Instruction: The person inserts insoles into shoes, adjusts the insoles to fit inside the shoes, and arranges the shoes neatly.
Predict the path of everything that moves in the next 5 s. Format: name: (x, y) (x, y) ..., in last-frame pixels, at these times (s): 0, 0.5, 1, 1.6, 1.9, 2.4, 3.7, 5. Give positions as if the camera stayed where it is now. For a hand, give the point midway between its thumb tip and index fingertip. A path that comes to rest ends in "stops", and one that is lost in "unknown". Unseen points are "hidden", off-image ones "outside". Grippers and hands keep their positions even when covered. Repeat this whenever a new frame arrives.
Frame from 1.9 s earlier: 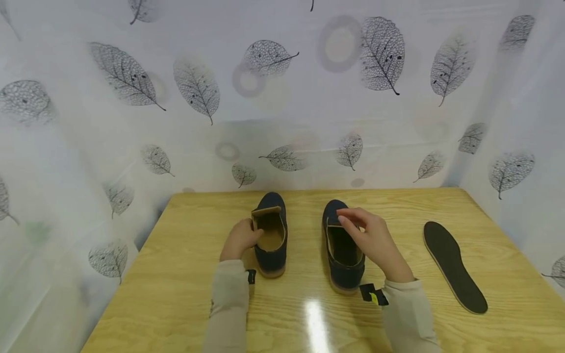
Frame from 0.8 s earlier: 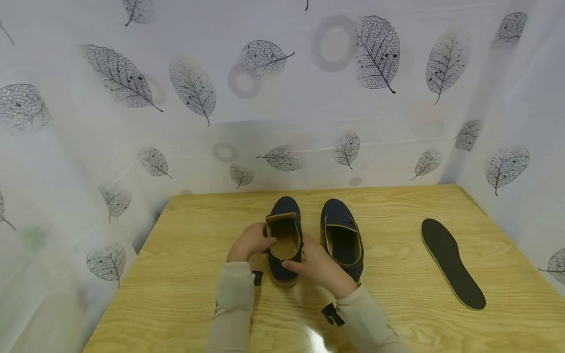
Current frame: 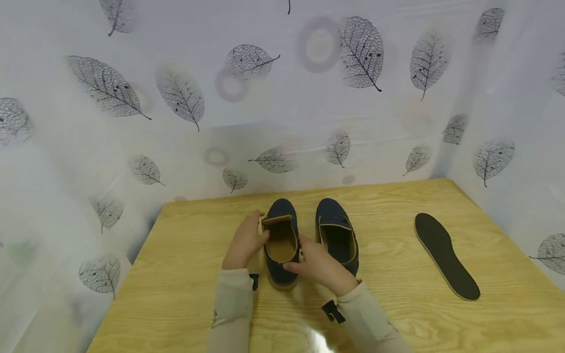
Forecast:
black insole: (446, 256) (446, 256) (446, 256) (445, 253) (445, 253) (445, 243) (315, 216) (315, 228)
left hand: (267, 224) (272, 219) (274, 216) (274, 216) (274, 216) (277, 216) (291, 204) (312, 228)
right hand: (291, 250) (371, 217) (444, 245) (446, 261) (447, 260) (442, 249) (338, 225) (313, 230)

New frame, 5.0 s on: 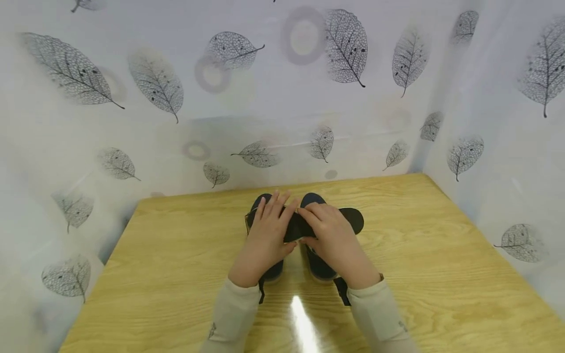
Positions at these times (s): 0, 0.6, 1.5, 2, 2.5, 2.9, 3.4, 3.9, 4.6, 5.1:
black insole: (302, 225) (291, 231) (299, 244) (276, 258) (267, 250) (265, 250) (263, 248) (260, 243) (258, 238) (256, 235)
left hand: (298, 224) (285, 230) (248, 215) stops
right hand: (298, 226) (289, 232) (294, 242) (275, 262) (262, 247) (256, 238) (253, 233) (266, 275) (266, 258) (258, 250)

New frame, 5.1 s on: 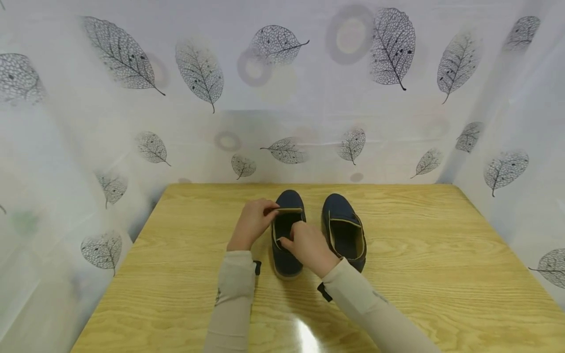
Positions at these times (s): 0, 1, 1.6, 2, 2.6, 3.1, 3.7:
right hand: (286, 246) (295, 244) (300, 212) (300, 215) (300, 216) (299, 215) (323, 211)

